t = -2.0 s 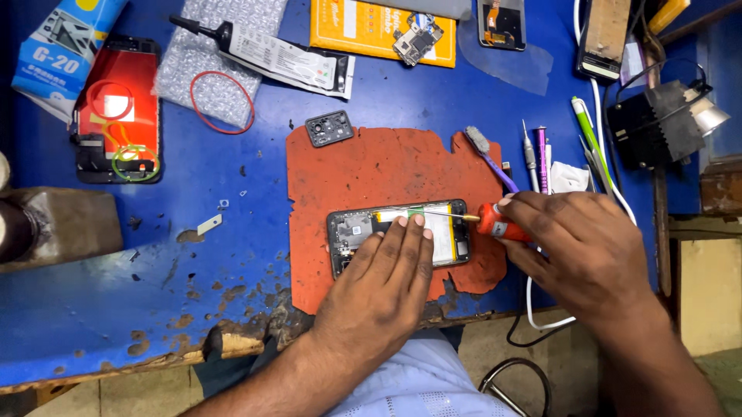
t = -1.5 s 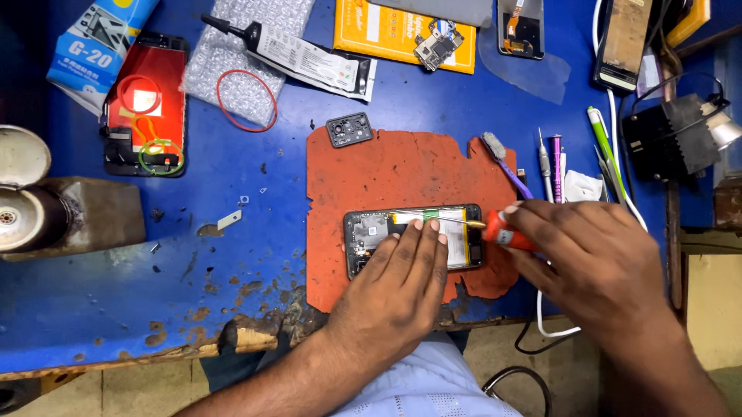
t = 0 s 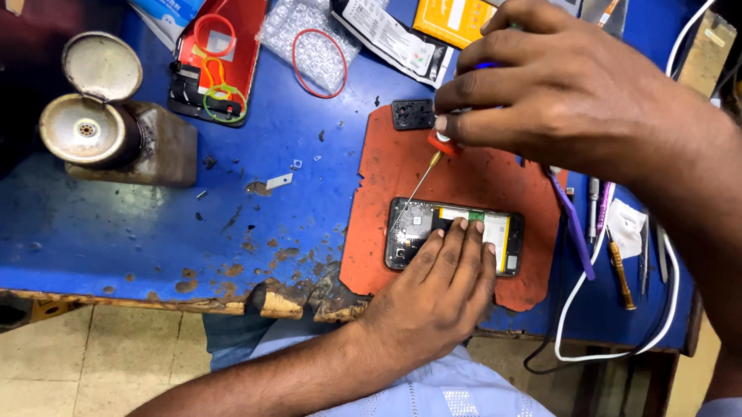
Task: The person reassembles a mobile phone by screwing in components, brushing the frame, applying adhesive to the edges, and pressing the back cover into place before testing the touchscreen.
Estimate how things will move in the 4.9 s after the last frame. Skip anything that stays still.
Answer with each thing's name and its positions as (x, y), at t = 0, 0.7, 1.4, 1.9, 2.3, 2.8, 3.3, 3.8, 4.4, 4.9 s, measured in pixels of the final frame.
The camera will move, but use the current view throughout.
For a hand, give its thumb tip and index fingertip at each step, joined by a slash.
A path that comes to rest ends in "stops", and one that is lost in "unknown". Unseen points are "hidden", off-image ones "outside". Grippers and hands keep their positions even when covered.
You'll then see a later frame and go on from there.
red electric glue remover tool: (448, 139) (437, 145) (493, 217) (546, 273) (534, 280) (510, 314) (463, 361) (441, 360) (533, 333) (579, 282)
left hand: (472, 295)/(481, 241) (472, 296)/(481, 241) (476, 321)/(484, 285) (387, 270)/(406, 187) (388, 271)/(409, 187) (386, 274)/(411, 189) (390, 276)/(409, 189) (389, 280)/(404, 191) (390, 280)/(407, 185) (395, 281)/(408, 181)
right hand: (481, 139)/(452, 132) (478, 143)/(446, 135) (532, 223)/(498, 195) (549, 297)/(540, 259) (528, 309)/(527, 269) (490, 342)/(504, 301) (429, 388)/(458, 352) (402, 385)/(433, 350) (506, 362)/(515, 316) (562, 305)/(563, 274)

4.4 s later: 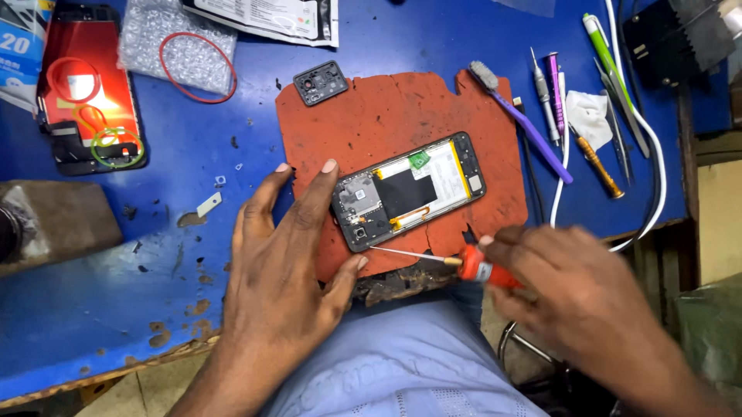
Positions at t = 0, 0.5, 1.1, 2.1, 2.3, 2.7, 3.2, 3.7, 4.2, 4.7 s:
red electric glue remover tool: (492, 270) (525, 209) (552, 185) (619, 178) (563, 235) (562, 173) (583, 77) stops
opened smartphone with exposed battery: (408, 192) (412, 190) (418, 183) (419, 182) (418, 181) (410, 188) (399, 178) stops
purple toothbrush: (523, 122) (523, 122) (523, 122) (523, 122) (523, 122) (523, 122) (523, 122) (447, 148) (498, 107) (474, 142)
left hand: (354, 260)/(324, 163) (359, 259)/(326, 159) (364, 257)/(329, 156) (366, 257)/(334, 160) (368, 257)/(332, 158) (361, 259)/(330, 165) (407, 238)/(420, 168) (417, 239)/(420, 177) (418, 240)/(421, 180) (417, 236)/(417, 176)
right hand: (495, 295)/(489, 250) (536, 221)/(526, 191) (570, 192)/(562, 168) (605, 197)/(631, 152) (548, 244)/(579, 211) (546, 183)/(586, 147) (562, 86)/(610, 41) (465, 153)/(453, 128) (497, 100)/(497, 90) (481, 134)/(487, 111)

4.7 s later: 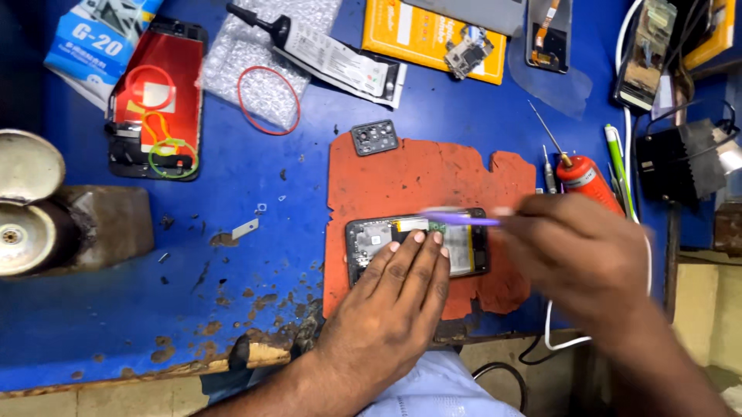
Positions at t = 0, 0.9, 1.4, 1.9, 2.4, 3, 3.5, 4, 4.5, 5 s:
purple toothbrush: (487, 221) (500, 227) (524, 298) (532, 276) (486, 282) (473, 282) (382, 304) (400, 285) (388, 246) (389, 240)
left hand: (423, 306)/(435, 249) (416, 305)/(437, 249) (419, 304)/(441, 248) (408, 290)/(444, 231) (396, 284)/(448, 235) (375, 263)/(447, 206) (407, 253)/(455, 186) (409, 283)/(445, 178) (214, 292)/(232, 240) (340, 325)/(359, 282)
right hand: (502, 225)/(511, 207) (540, 240)/(540, 226) (544, 314)/(544, 298) (564, 288)/(562, 270) (514, 292)/(515, 282) (485, 303)/(492, 278) (415, 327)/(427, 320) (416, 316)/(410, 299) (404, 247)/(401, 231) (419, 262)/(409, 241)

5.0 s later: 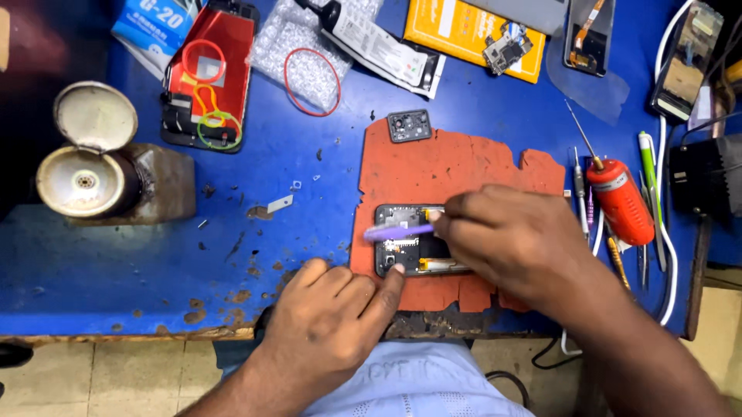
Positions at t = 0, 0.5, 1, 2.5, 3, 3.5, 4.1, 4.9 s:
purple toothbrush: (427, 228) (501, 210) (472, 211) (542, 248) (556, 315) (587, 263) (587, 258) (588, 252)
small black camera lens cover: (408, 125) (408, 125) (408, 125) (408, 125) (408, 125) (408, 125) (392, 93) hidden
left hand: (376, 307)/(397, 266) (368, 310)/(390, 274) (371, 301)/(390, 274) (365, 289)/(382, 275) (369, 292)/(388, 274) (307, 354)/(330, 343) (213, 292)/(196, 262) (434, 396)/(441, 322)
right hand: (460, 250)/(453, 228) (520, 231)/(513, 216) (497, 235)/(495, 224) (556, 270)/(562, 260) (569, 329)/(567, 306) (591, 271)/(612, 255) (400, 136)/(381, 50) outside

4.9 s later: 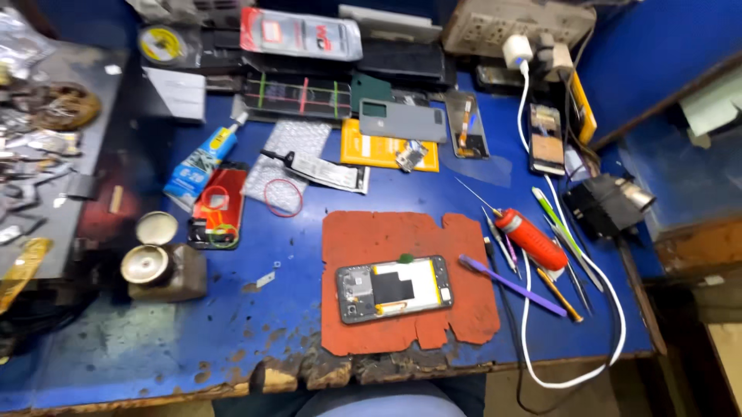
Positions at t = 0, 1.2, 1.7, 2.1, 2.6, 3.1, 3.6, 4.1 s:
small black camera lens cover: hidden (394, 303) (370, 310) (373, 305) (374, 299) (372, 303) (380, 303) (380, 303)
black and white adhesive tube: (328, 173) (328, 173) (328, 173) (328, 173) (328, 173) (328, 173) (329, 159) (389, 334)
left hand: (386, 362)/(384, 315) (322, 298)/(330, 280) (330, 330)/(342, 309) (344, 341)/(359, 307) (356, 346)/(362, 313) (349, 357)/(363, 312) (314, 336)/(331, 313) (365, 340)/(355, 305)
right hand: (414, 413)/(431, 353) (407, 320)/(404, 296) (386, 324)/(372, 306) (388, 320)/(375, 303) (389, 331)/(378, 304) (388, 335)/(378, 308) (335, 171)/(322, 137) (392, 354)/(380, 315)

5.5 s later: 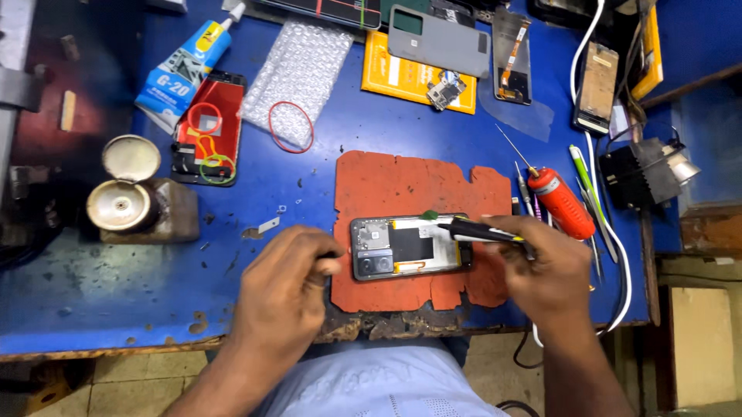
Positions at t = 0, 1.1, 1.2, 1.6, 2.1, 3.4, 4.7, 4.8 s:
black and white adhesive tube: (489, 234) (522, 205) (498, 199) (393, 220) (384, 214) (456, 208) (513, 222) (515, 226)
left hand: (332, 253)/(327, 247) (425, 293)/(425, 274) (430, 294)/(432, 257) (439, 294)/(431, 262) (443, 287)/(432, 278) (436, 291)/(430, 277) (435, 290)/(428, 288) (437, 288)/(429, 281)
right hand: (491, 242)/(493, 223) (520, 205)/(522, 193) (493, 198)/(496, 186) (410, 222)/(397, 208) (403, 209)/(390, 201) (464, 210)/(467, 199) (536, 220)/(525, 211) (538, 223)/(528, 216)

